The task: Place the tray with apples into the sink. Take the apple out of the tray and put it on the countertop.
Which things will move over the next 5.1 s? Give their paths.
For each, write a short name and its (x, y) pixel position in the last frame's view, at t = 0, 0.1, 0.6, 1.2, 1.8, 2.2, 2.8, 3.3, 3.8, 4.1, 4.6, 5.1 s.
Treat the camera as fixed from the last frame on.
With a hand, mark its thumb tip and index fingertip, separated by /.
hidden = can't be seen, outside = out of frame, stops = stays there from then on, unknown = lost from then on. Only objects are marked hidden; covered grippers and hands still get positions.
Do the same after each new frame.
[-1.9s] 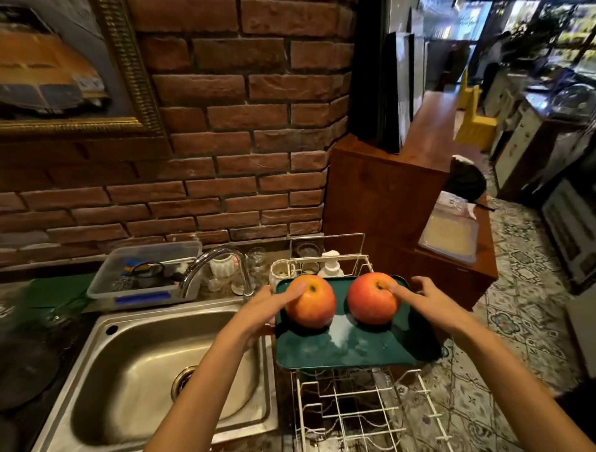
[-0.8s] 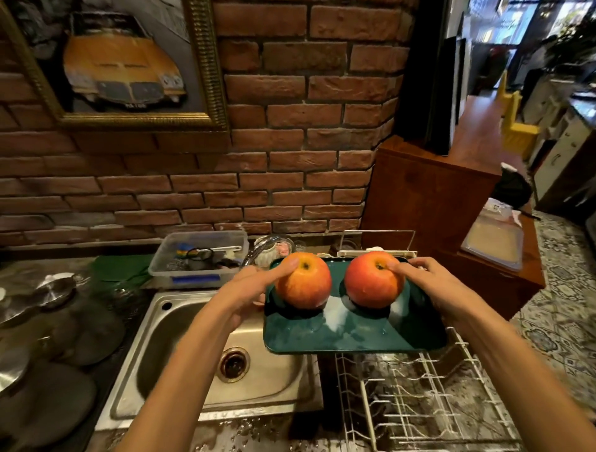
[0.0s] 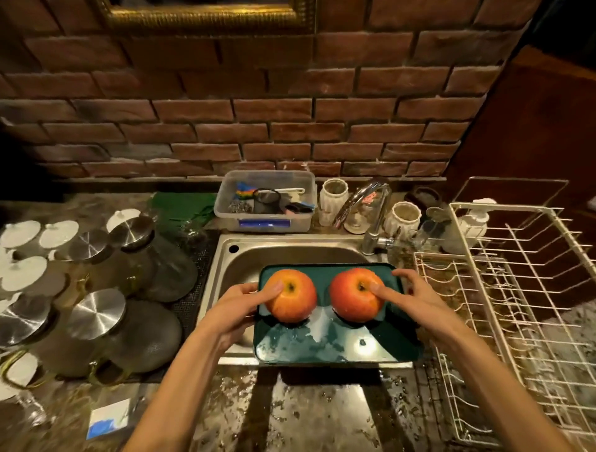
dark green rectangular tray: (335, 319) (326, 317) (313, 302) (305, 307) stops
orange-yellow apple: (290, 295) (285, 296) (282, 289) (281, 298) (282, 298) (283, 296) (279, 294) (270, 283) (257, 280) (226, 305) (171, 388) (156, 436)
red apple: (357, 294) (348, 296) (329, 290) (318, 298) (317, 296) (315, 295) (315, 293) (316, 280) (316, 271) (303, 286) (256, 344) (234, 399)
left hand: (286, 291)/(271, 292) (281, 291)/(266, 288) (275, 285)/(268, 283) (277, 297)/(266, 295) (275, 295)/(262, 283) (295, 310)/(282, 281) (286, 311)/(276, 283) (280, 301)/(267, 268) (271, 296)/(252, 255) (247, 319)/(226, 271) (209, 394)/(184, 343) (202, 440)/(173, 397)
right hand: (372, 286)/(386, 269) (359, 286)/(376, 272) (336, 285)/(351, 275) (326, 296)/(336, 286) (324, 292)/(337, 277) (306, 310)/(314, 279) (308, 310)/(314, 281) (305, 297)/(319, 262) (301, 291)/(322, 251) (287, 310)/(306, 262) (243, 377)/(257, 314) (222, 436)/(237, 369)

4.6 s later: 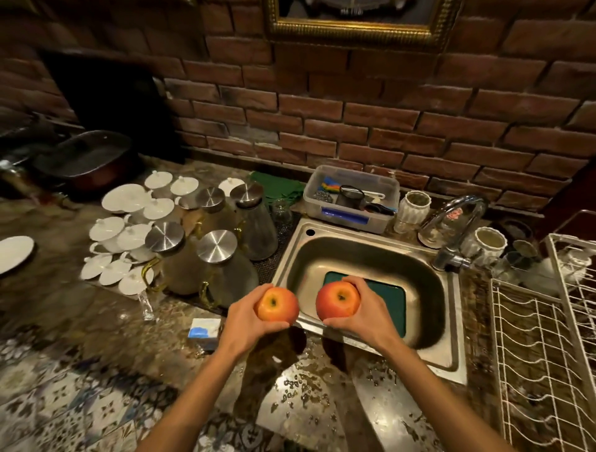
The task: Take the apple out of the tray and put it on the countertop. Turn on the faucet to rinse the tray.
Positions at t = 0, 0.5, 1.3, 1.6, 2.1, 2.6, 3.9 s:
orange-yellow apple: (277, 307) (257, 345) (259, 343) (259, 342) (253, 338) stops
red apple: (338, 302) (308, 346) (301, 364) stops
left hand: (292, 329)/(278, 286) (272, 368)/(258, 326) (267, 359)/(254, 319) (268, 351)/(249, 317) (264, 305)/(265, 291) (319, 280)/(324, 261) (349, 275)/(339, 254)
right hand: (322, 325)/(340, 281) (290, 369)/(309, 323) (280, 382)/(303, 337) (278, 379)/(304, 336) (312, 330)/(333, 302) (368, 304)/(392, 277) (437, 265)/(461, 264)

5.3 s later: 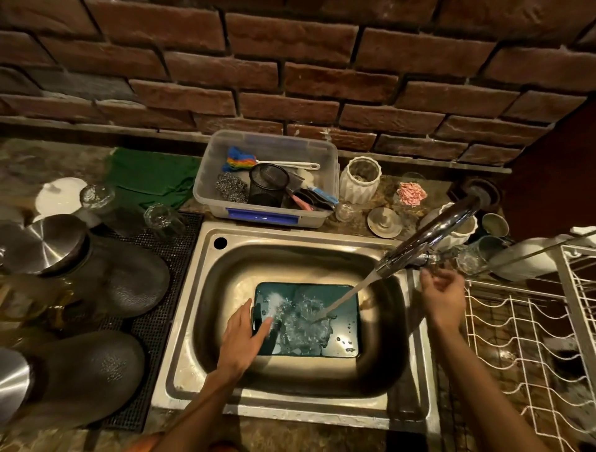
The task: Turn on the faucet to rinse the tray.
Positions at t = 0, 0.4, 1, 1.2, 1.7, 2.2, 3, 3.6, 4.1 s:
dark green rectangular tray: (306, 320) (306, 320) (309, 318) (313, 311) (306, 323) (301, 304) (299, 318) (313, 312) (298, 310)
left hand: (269, 318)/(250, 299) (262, 317)/(254, 315) (247, 324)/(252, 318) (251, 323)/(256, 317) (241, 324)/(239, 322) (234, 297)/(241, 293) (243, 297)/(242, 295) (254, 328)/(252, 317) (244, 305)/(236, 295)
right hand: (423, 270)/(436, 272) (360, 310)/(364, 310) (365, 322)/(363, 319) (369, 309)/(363, 308) (369, 326)/(365, 327) (362, 319)/(361, 320) (362, 338)/(354, 338) (372, 303)/(363, 300) (351, 333)/(354, 328)

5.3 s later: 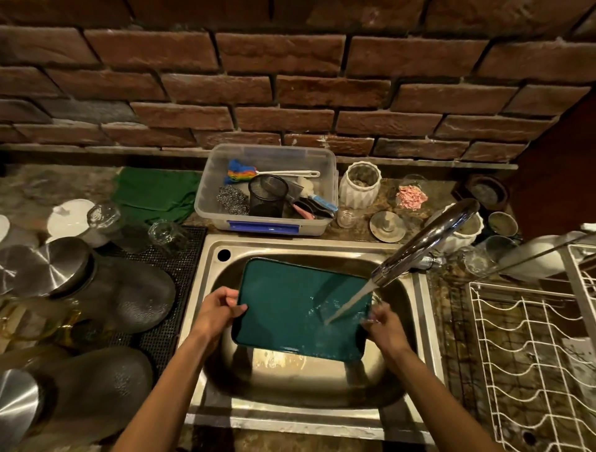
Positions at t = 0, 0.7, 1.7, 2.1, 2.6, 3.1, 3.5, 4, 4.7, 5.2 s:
dark green rectangular tray: (302, 308) (306, 328) (304, 334) (295, 317) (311, 327) (299, 337) (299, 320) (311, 334) (318, 359) (333, 370)
left hand: (243, 311)/(240, 302) (243, 328)/(239, 316) (240, 341)/(237, 340) (238, 314)/(234, 302) (250, 345)/(243, 334) (238, 327)/(237, 322) (237, 321)/(236, 309) (246, 348)/(245, 340) (243, 375)/(238, 381) (245, 403)/(242, 417)
right hand: (362, 326)/(359, 316) (370, 340)/(367, 342) (366, 334)/(364, 336) (355, 339)/(350, 337) (365, 319)/(363, 317) (361, 350)/(361, 357) (360, 342)/(353, 340) (375, 339)/(367, 339) (399, 382)/(398, 393) (431, 425)/(420, 425)

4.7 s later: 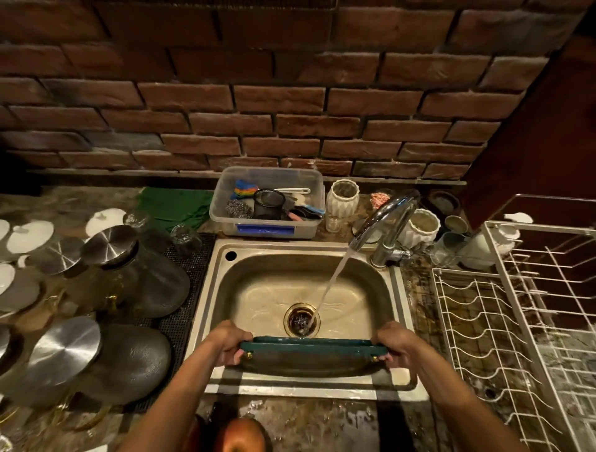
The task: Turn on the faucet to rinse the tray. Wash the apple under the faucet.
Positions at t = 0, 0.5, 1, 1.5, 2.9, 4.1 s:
dark green rectangular tray: (313, 349) (327, 360) (361, 421) (366, 449) (341, 430) (341, 430)
red apple: (242, 437) (242, 437) (242, 437) (242, 437) (246, 436) (320, 314)
left hand: (250, 346)/(246, 348) (254, 361)/(252, 368) (278, 435)/(279, 426) outside outside/(207, 442) (325, 308)/(310, 307)
right hand: (379, 345)/(378, 352) (404, 370)/(395, 371) outside/(447, 427) outside outside/(243, 417) (330, 294)/(320, 293)

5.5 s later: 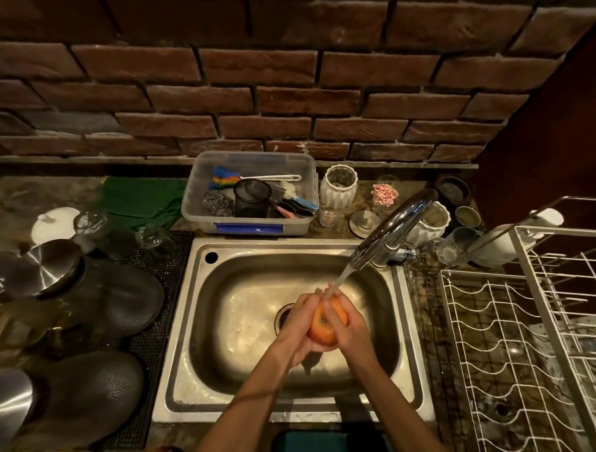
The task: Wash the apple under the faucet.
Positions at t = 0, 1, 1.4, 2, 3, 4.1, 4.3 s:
left hand: (329, 292)/(330, 297) (325, 294)/(320, 310) (317, 299)/(311, 293) (318, 294)/(325, 294) (313, 293)/(321, 287) (325, 307)/(319, 290) (326, 306)/(316, 287)
right hand: (325, 303)/(325, 288) (322, 306)/(322, 295) (329, 292)/(317, 300) (322, 304)/(322, 294) (328, 296)/(321, 292) (320, 306)/(319, 293) (320, 319)/(322, 293)

